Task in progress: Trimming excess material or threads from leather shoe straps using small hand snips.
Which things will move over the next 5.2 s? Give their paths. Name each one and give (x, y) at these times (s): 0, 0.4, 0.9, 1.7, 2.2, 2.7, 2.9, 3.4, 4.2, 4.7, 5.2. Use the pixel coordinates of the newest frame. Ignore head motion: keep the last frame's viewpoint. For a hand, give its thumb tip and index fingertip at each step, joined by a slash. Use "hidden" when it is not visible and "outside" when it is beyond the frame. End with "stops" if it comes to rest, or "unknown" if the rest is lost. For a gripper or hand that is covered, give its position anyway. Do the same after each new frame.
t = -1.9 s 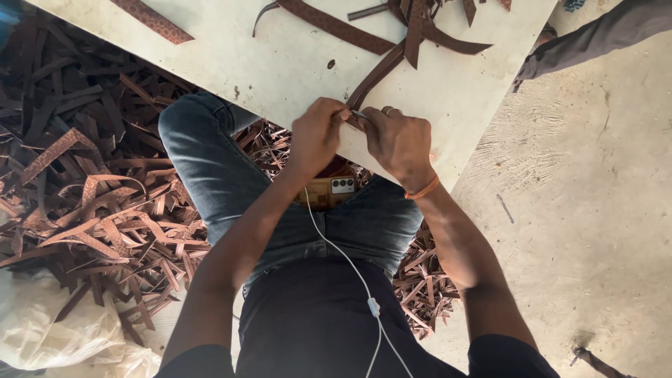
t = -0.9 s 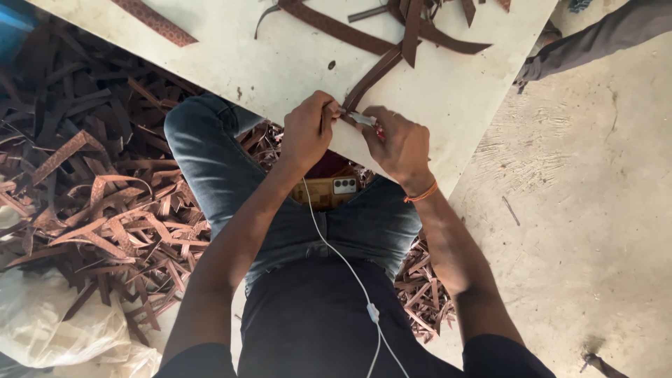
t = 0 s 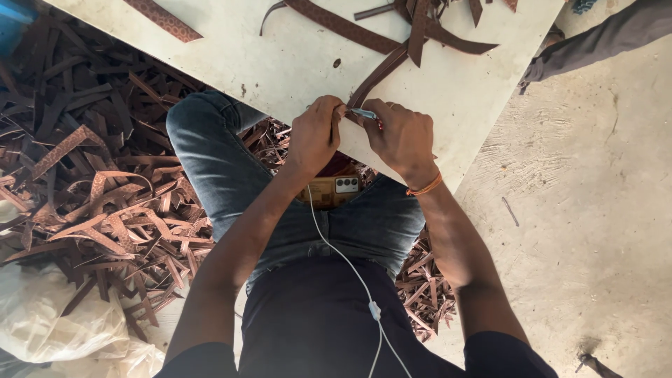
small red-handled metal snips: (365, 114) (364, 111) (364, 113) (361, 112) (355, 115) (355, 115) (362, 128) (386, 148) (372, 88) (362, 44) (386, 49)
brown V-shaped leather strap: (357, 99) (358, 97) (356, 95) (353, 97) (354, 98) (352, 98) (345, 103) (371, 120) hidden hidden hidden
brown V-shaped leather strap: (307, 8) (307, 8) (307, 8) (307, 8) (307, 8) (307, 8) (307, 8) (307, 8) (308, 51) (326, 73) (326, 70)
left hand: (339, 111)/(337, 107) (344, 115)/(342, 108) (337, 104)/(335, 102) (326, 97)/(329, 100) (325, 98)/(328, 103) (324, 99)/(329, 103) (306, 107)/(318, 107) (226, 146)/(235, 151) (298, 144)/(300, 139) (331, 159)/(329, 158) (334, 87)/(327, 75)
right hand: (363, 117)/(367, 109) (360, 114)/(363, 105) (363, 117)/(369, 110) (360, 115)/(361, 105) (353, 118)/(357, 109) (352, 119)/(357, 107) (349, 131)/(371, 103) (369, 146)/(381, 126) (330, 62)/(323, 45) (361, 41)/(352, 30) (397, 27)/(386, 17)

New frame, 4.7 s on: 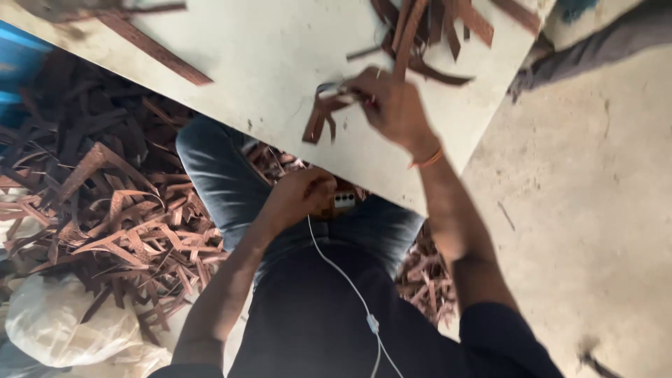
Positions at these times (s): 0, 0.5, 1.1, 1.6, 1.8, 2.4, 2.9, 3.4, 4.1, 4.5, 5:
small red-handled metal snips: (355, 96) (372, 114) (376, 127) (377, 135) (366, 143) (371, 136) (358, 132) (367, 136) (358, 130) (359, 135) (363, 137)
brown V-shaped leather strap: (326, 106) (325, 107) (343, 97) (358, 102) (357, 108) (352, 119) stops
left hand: (331, 187)/(330, 185) (331, 134)/(326, 121) (342, 120)/(333, 103) (352, 132)/(351, 119) (348, 131)/(346, 120) (342, 126)/(345, 123) (345, 127)/(344, 122) (342, 124)/(342, 124) (342, 151)/(349, 132) (338, 131)/(341, 126) (336, 122)/(340, 125)
right hand: (354, 93)/(346, 86) (381, 95)/(370, 92) (372, 116)/(367, 95) (357, 133)/(358, 126) (358, 141)/(361, 130) (366, 137)/(369, 124) (359, 136)/(362, 127) stops

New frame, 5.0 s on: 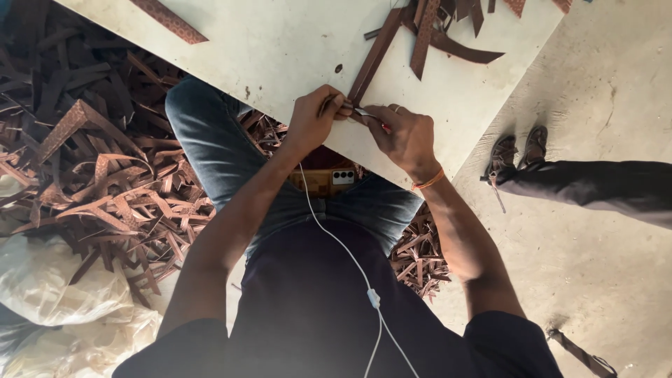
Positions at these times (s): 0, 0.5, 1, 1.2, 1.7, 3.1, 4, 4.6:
small red-handled metal snips: (370, 117) (359, 107) (363, 121) (357, 117) (358, 120) (356, 119) (351, 111) (345, 114)
brown V-shaped leather strap: (355, 96) (355, 96) (348, 100) (349, 99) (343, 102) stops
left hand: (341, 97)/(344, 100) (342, 100)/(344, 104) (337, 112)/(336, 100) (336, 115)/(336, 105) (329, 111)/(329, 104) (328, 110)/(326, 103) (326, 114)/(325, 105) (318, 97)/(321, 102)
right hand: (366, 117)/(369, 110) (362, 111)/(365, 105) (359, 122)/(363, 109) (355, 120)/(358, 109) (354, 122)/(357, 111) (352, 118)/(358, 109) (345, 113)/(350, 104) (342, 116)/(346, 107)

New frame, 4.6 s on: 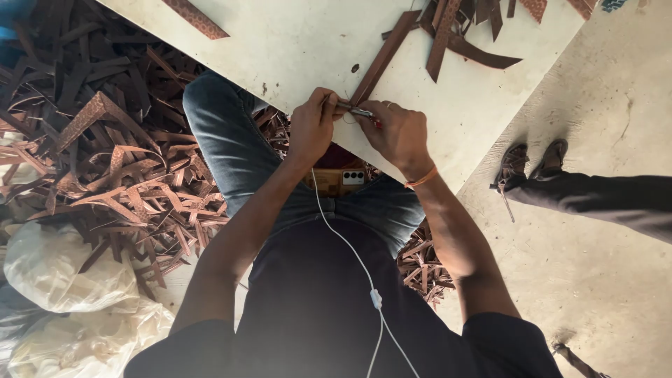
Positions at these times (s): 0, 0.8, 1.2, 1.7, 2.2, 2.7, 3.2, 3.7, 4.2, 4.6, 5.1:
small red-handled metal snips: (362, 113) (362, 113) (362, 115) (370, 124) (353, 160) (432, 100) (428, 115) (414, 136) (436, 108) (474, 120) (387, 126)
brown V-shaped leather strap: (359, 98) (358, 98) (359, 100) (358, 100) (340, 132) (53, 136) hidden hidden hidden hidden hidden
brown V-shaped leather strap: (443, 31) (443, 31) (443, 31) (443, 31) (443, 31) (443, 31) (410, 56) (369, 93) (358, 102) (357, 108) (358, 102)
brown leather strap with narrow stem: (457, 44) (457, 44) (457, 44) (457, 44) (457, 44) (457, 44) (395, 31) (428, 67) stops
left hand: (336, 96)/(338, 101) (331, 95)/(337, 102) (329, 98)/(336, 102) (318, 99)/(332, 102) (300, 157)/(297, 143) (90, 159)/(81, 148) (326, 122)/(326, 108) (361, 108)/(351, 98) (352, 110)/(345, 111) (336, 120)/(341, 114) (342, 122)/(351, 105)
right hand: (359, 116)/(364, 106) (357, 114)/(363, 105) (356, 118)/(363, 107) (356, 126)/(374, 104) (345, 163)/(342, 142) (417, 88)/(424, 76) (420, 108)/(425, 88) (413, 138)/(417, 114) (423, 112)/(433, 95) (464, 108)/(463, 101) (390, 126)/(387, 102)

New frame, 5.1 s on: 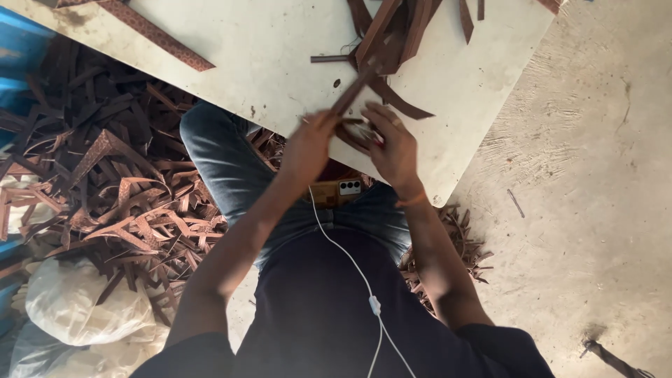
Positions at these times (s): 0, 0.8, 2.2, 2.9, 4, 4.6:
small red-handled metal snips: (368, 133) (361, 133) (353, 133) (353, 135) (353, 131) (361, 136)
left hand: (327, 134)/(334, 117) (332, 129)/(331, 121) (340, 121)/(332, 128) (342, 121)/(334, 130) (343, 147)/(343, 128) (334, 125)/(330, 127)
right hand: (371, 133)/(364, 111) (343, 128)/(353, 115) (353, 136)/(357, 129) stops

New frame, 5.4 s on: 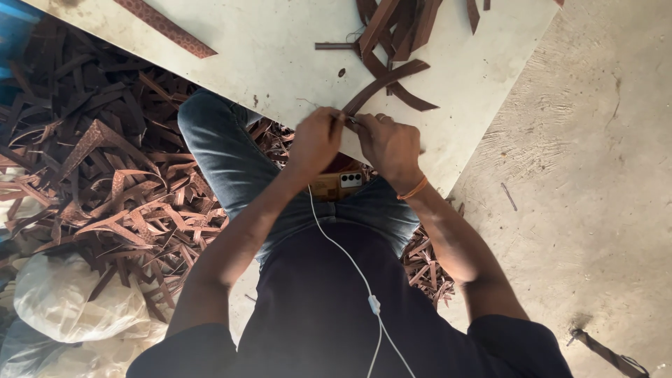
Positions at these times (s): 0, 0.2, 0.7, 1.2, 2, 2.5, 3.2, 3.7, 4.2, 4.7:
small red-handled metal snips: (354, 122) (361, 124) (358, 124) (357, 124) (350, 122) (349, 123) (360, 133) (356, 152) outside (361, 109)
brown V-shaped leather strap: (351, 109) (350, 109) (351, 109) (344, 110) (341, 109) (343, 111) (346, 114) (350, 130) hidden hidden
brown V-shaped leather strap: (377, 24) (377, 24) (377, 24) (377, 24) (377, 24) (377, 24) (377, 24) (377, 24) (376, 28) (319, 75)
left hand: (342, 115)/(340, 116) (338, 110)/(337, 117) (328, 107)/(333, 115) (331, 114)/(330, 117) (310, 107)/(322, 115) (309, 109)/(323, 116) (305, 112)/(319, 121) (268, 154)/(276, 158) (298, 147)/(301, 141) (317, 155)/(313, 163)
right hand: (355, 124)/(360, 120) (358, 127)/(365, 118) (359, 127)/(362, 122) (351, 127)/(359, 116) (345, 124)/(353, 114) (345, 125)/(349, 115) (339, 140)/(363, 110) (333, 154)/(345, 134) outside (360, 109)/(352, 95)

